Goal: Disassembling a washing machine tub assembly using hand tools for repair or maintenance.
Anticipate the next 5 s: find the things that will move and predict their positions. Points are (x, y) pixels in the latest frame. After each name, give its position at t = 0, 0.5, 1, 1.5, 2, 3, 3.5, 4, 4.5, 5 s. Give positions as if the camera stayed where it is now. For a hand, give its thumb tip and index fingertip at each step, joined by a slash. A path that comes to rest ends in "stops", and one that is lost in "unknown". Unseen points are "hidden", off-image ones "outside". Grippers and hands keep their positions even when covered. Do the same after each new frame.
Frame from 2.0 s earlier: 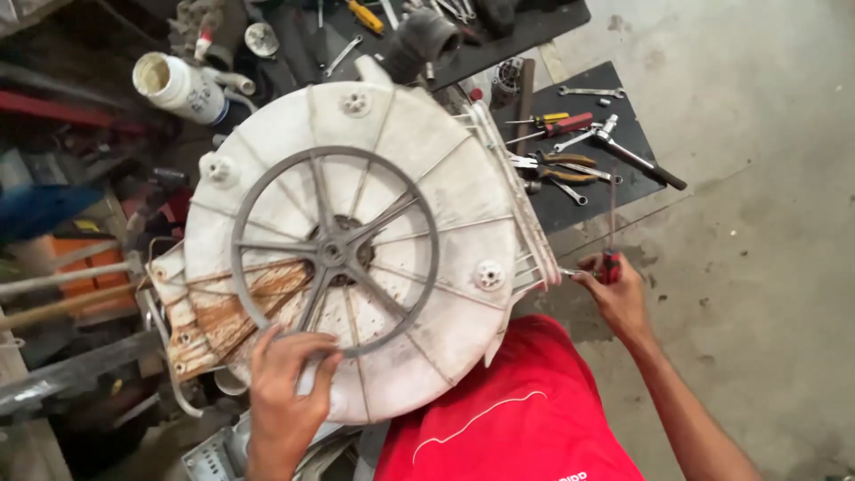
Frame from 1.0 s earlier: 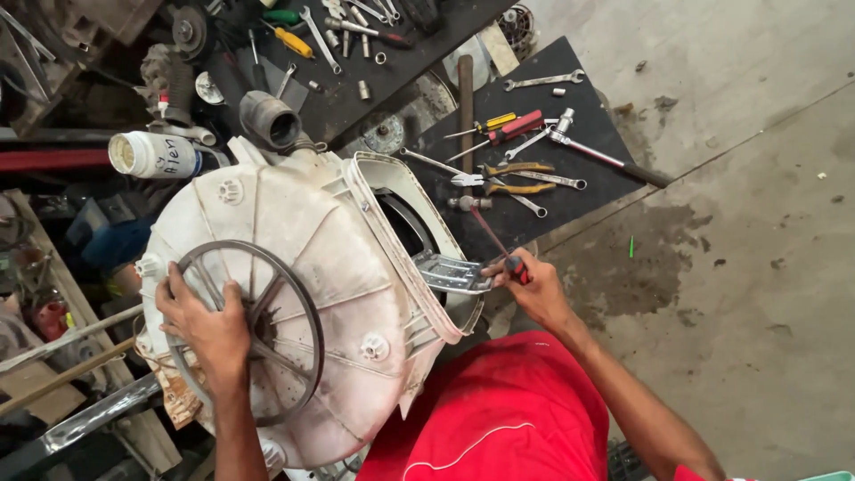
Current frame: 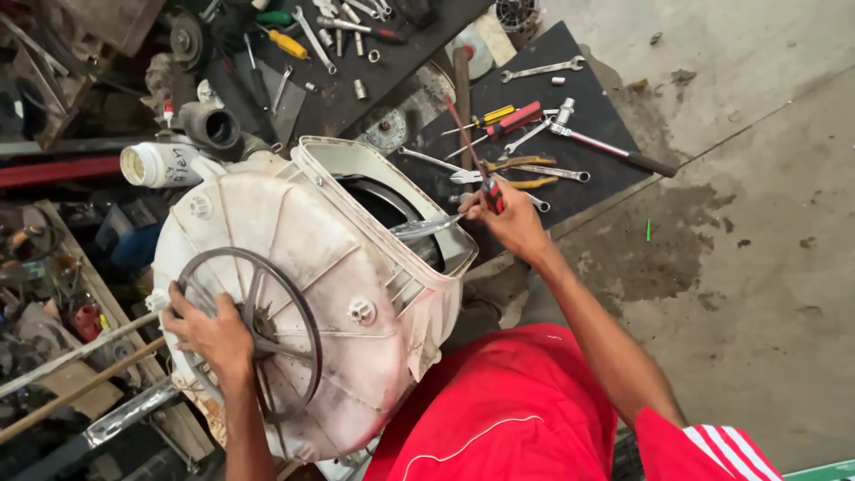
white plastic washing machine tub: (305, 294) (281, 319) (315, 303) (309, 312) (310, 323) (320, 326) (318, 324) (318, 327) (309, 325) (317, 327)
grey spoked pulley wheel: (248, 333) (236, 351) (283, 312) (281, 333) (282, 345) stops
long screwdriver with red and black handle: (478, 167) (538, 217) (521, 160) (499, 175) (470, 163) (454, 129) (472, 165) (507, 163) (501, 200) (465, 136)
perforated metal drum door flap: (427, 227) (431, 234) (458, 226) (458, 228) (449, 228) (445, 222) (448, 230) (458, 241) (463, 255) (437, 209)
left hand: (227, 302)/(175, 285) (238, 291)/(189, 276) (360, 124)/(323, 122) (327, 149)/(324, 164) (343, 156)/(342, 171) (336, 154)/(340, 174) (325, 151)/(331, 170) (323, 152)/(329, 173) (323, 153)/(329, 171) (328, 151)/(334, 166)
right hand: (458, 212)/(480, 211) (525, 245)/(520, 249) (487, 180)/(487, 197) (497, 176)/(487, 180) (489, 155)/(474, 179) (462, 137)/(452, 172) (483, 147)/(467, 179) (509, 169)/(486, 188) (516, 192)/(485, 223) (474, 121)/(462, 163)

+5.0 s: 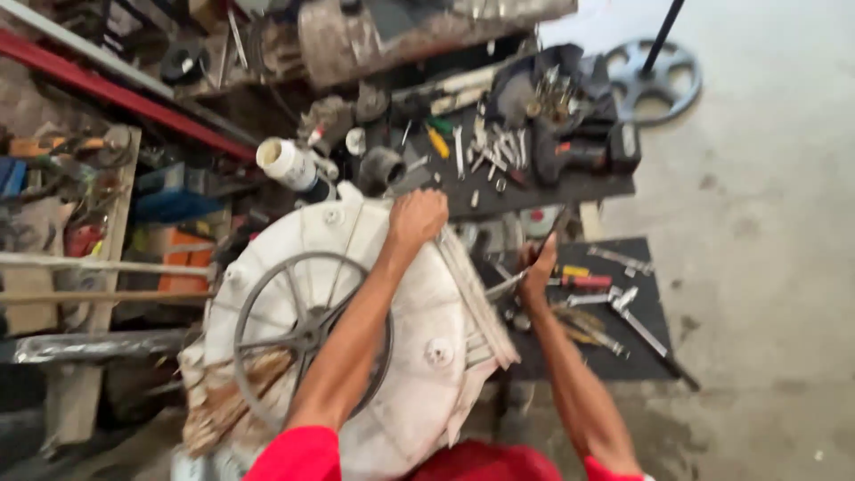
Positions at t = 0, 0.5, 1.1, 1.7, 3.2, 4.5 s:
white plastic washing machine tub: (345, 334) (344, 339) (319, 335) (379, 325) (421, 316) (420, 315)
grey spoked pulley wheel: (310, 334) (307, 341) (284, 339) (308, 328) (350, 301) (352, 299)
long screwdriver with red and black handle: (545, 243) (545, 257) (613, 388) (574, 367) (519, 363) (521, 391)
perforated metal drum door flap: (504, 286) (509, 301) (505, 363) (505, 363) (512, 351) (497, 365)
left hand: (441, 198)/(434, 212) (434, 204)/(426, 221) (439, 224)/(428, 230) (466, 267)/(456, 259) (490, 257)/(474, 241) (491, 254)/(474, 241)
right hand: (559, 235)/(532, 263) (557, 252)/(528, 283) (628, 392)/(592, 414) (558, 382)/(557, 400) (515, 381)/(518, 376) (515, 413)/(513, 393)

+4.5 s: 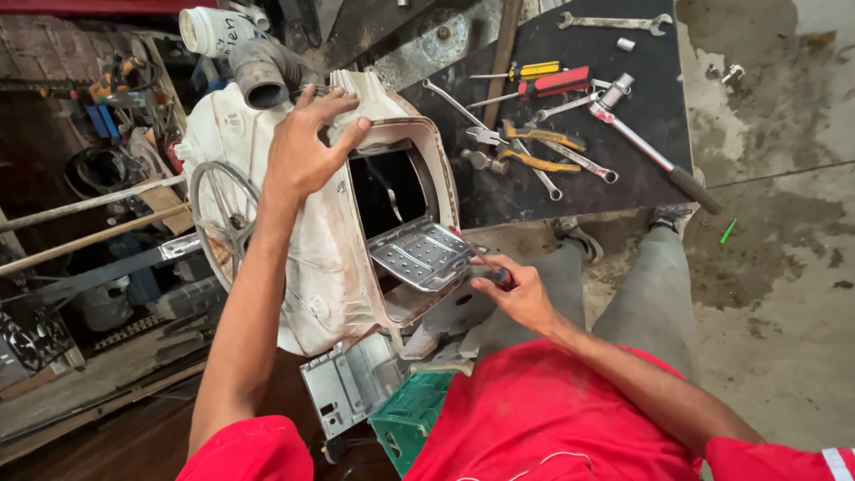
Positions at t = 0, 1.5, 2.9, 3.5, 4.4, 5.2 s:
white plastic washing machine tub: (321, 220) (311, 219) (238, 257) (259, 217) (279, 205) (281, 208)
grey spoked pulley wheel: (230, 230) (224, 238) (184, 271) (222, 220) (248, 210) (243, 210)
long screwdriver with red and black handle: (484, 261) (429, 302) (458, 238) (180, 200) (211, 197) (199, 201)
perforated metal drum door flap: (421, 255) (410, 282) (426, 311) stops
left hand: (366, 126)/(356, 104) (346, 116)/(359, 90) (323, 186)/(322, 172) (180, 218)/(164, 210) (199, 213)/(190, 197) (185, 210)/(185, 194)
right hand: (475, 286)/(475, 264) (455, 306)/(462, 304) (448, 269)/(448, 260) (200, 190)/(193, 180) (219, 180)/(214, 174) (213, 191)/(205, 183)

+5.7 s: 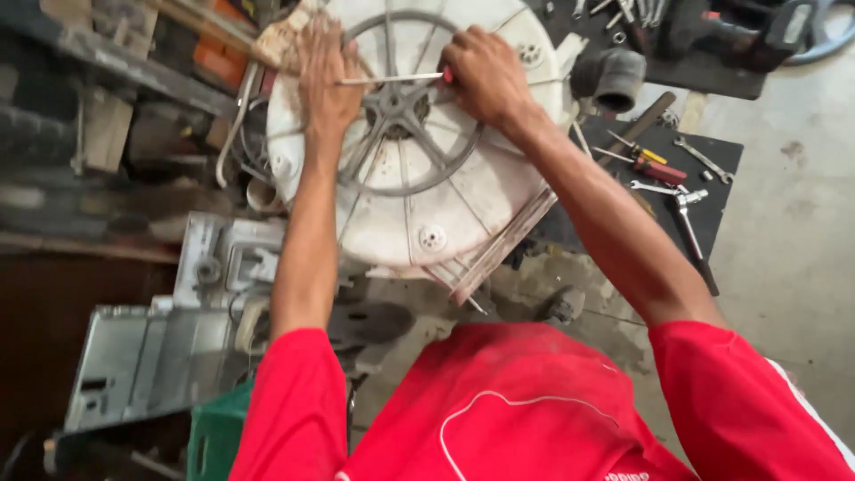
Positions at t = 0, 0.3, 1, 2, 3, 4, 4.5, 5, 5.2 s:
white plastic washing machine tub: (417, 131) (420, 133) (415, 137) (460, 164) stops
grey spoked pulley wheel: (395, 103) (396, 104) (393, 106) (451, 125) stops
long screwdriver with red and black handle: (409, 77) (414, 84) (533, 152) (565, 259) (545, 260) (556, 240) stops
perforated metal drum door flap: (473, 302) (473, 302) (473, 302) (473, 302) (550, 282) (549, 241) (539, 242) (525, 250) (518, 262)
left hand: (355, 45)/(338, 26) (350, 41)/(349, 27) (361, 34)/(360, 18) (383, 309)/(353, 305) (556, 302)/(518, 257) (556, 254)/(520, 212) (553, 284)/(525, 233) (547, 274)/(518, 248) (539, 281)/(526, 260)
right hand: (456, 76)/(451, 69) (450, 80)/(456, 65) (541, 154)/(528, 133) (558, 279)/(558, 240) (560, 283)/(546, 238) (569, 260)/(556, 221) (564, 262)/(551, 215) (570, 257)/(547, 221) (571, 259)/(551, 219)

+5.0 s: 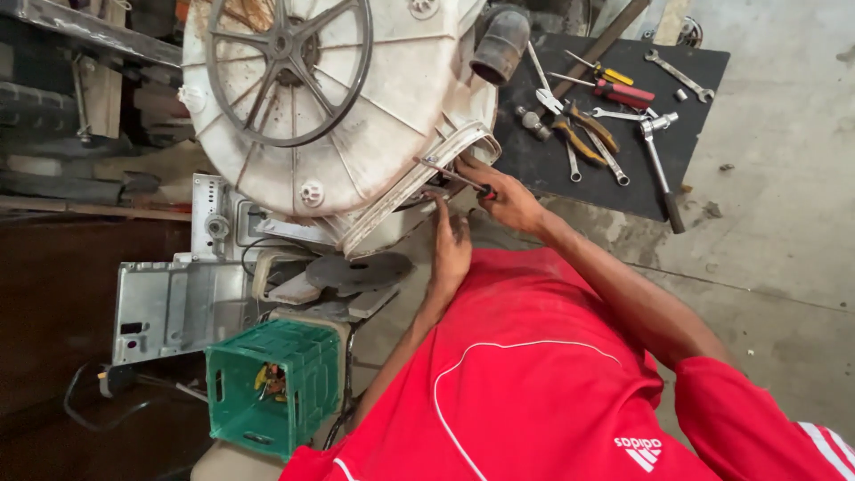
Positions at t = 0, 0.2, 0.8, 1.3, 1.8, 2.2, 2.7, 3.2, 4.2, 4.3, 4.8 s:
long screwdriver with red and black handle: (462, 180) (463, 181) (475, 181) (470, 196) (454, 194) (447, 205) (430, 196) (425, 194) (570, 194) (557, 174) (498, 139)
perforated metal drum door flap: (430, 196) (421, 208) (426, 226) (433, 223) (435, 210) hidden hidden hidden hidden hidden hidden
left hand: (465, 221)/(438, 196) (452, 228)/(438, 207) (433, 237)/(445, 227) (435, 224)/(419, 223) (414, 206)/(379, 222) (412, 212)/(383, 213) (403, 192)/(371, 202) (408, 190)/(373, 196) (373, 291)/(359, 297) (335, 283)/(324, 287) (221, 134)/(199, 113)
right hand: (482, 202)/(451, 164) (482, 204)/(453, 162) (475, 216)/(468, 202) (475, 217)/(465, 188) (469, 211)/(451, 183) (469, 212)/(447, 188) (453, 200)/(428, 170) (454, 196)/(430, 161) (560, 229)/(574, 210) (549, 212)/(557, 191) (483, 157)/(489, 140)

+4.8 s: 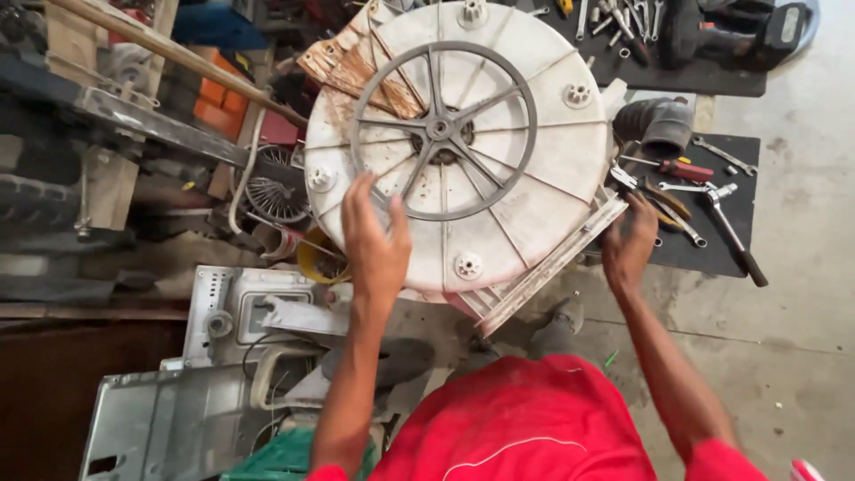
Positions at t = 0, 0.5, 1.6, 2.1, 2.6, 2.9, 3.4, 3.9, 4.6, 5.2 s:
white plastic washing machine tub: (457, 154) (455, 151) (458, 149) (452, 153) (444, 146) (451, 143) (448, 132) (452, 137) (453, 168) (463, 157)
grey spoked pulley wheel: (440, 128) (430, 123) (419, 127) (424, 132) (427, 121) (430, 116) (417, 105) (420, 110) (429, 139) (435, 137)
long screwdriver with red and black handle: (628, 195) (634, 173) (634, 173) (634, 173) hidden hidden hidden hidden hidden hidden
left hand: (397, 196)/(375, 174) (412, 171)/(413, 154) (444, 58)/(429, 39) (416, 48)/(395, 56) (384, 60)/(359, 73) (353, 112)/(335, 122) (396, 185)/(387, 221) (426, 200)/(424, 184) (523, 357)/(482, 334) (518, 325)/(506, 330)
right hand: (618, 213)/(625, 196) (480, 302)/(494, 306) (501, 285)/(513, 295) (511, 295)/(508, 289) (502, 276)/(508, 289) (509, 273)/(512, 286) (503, 272)/(506, 277) (521, 277)/(526, 267) (603, 237)/(623, 189) (624, 202)/(617, 171)

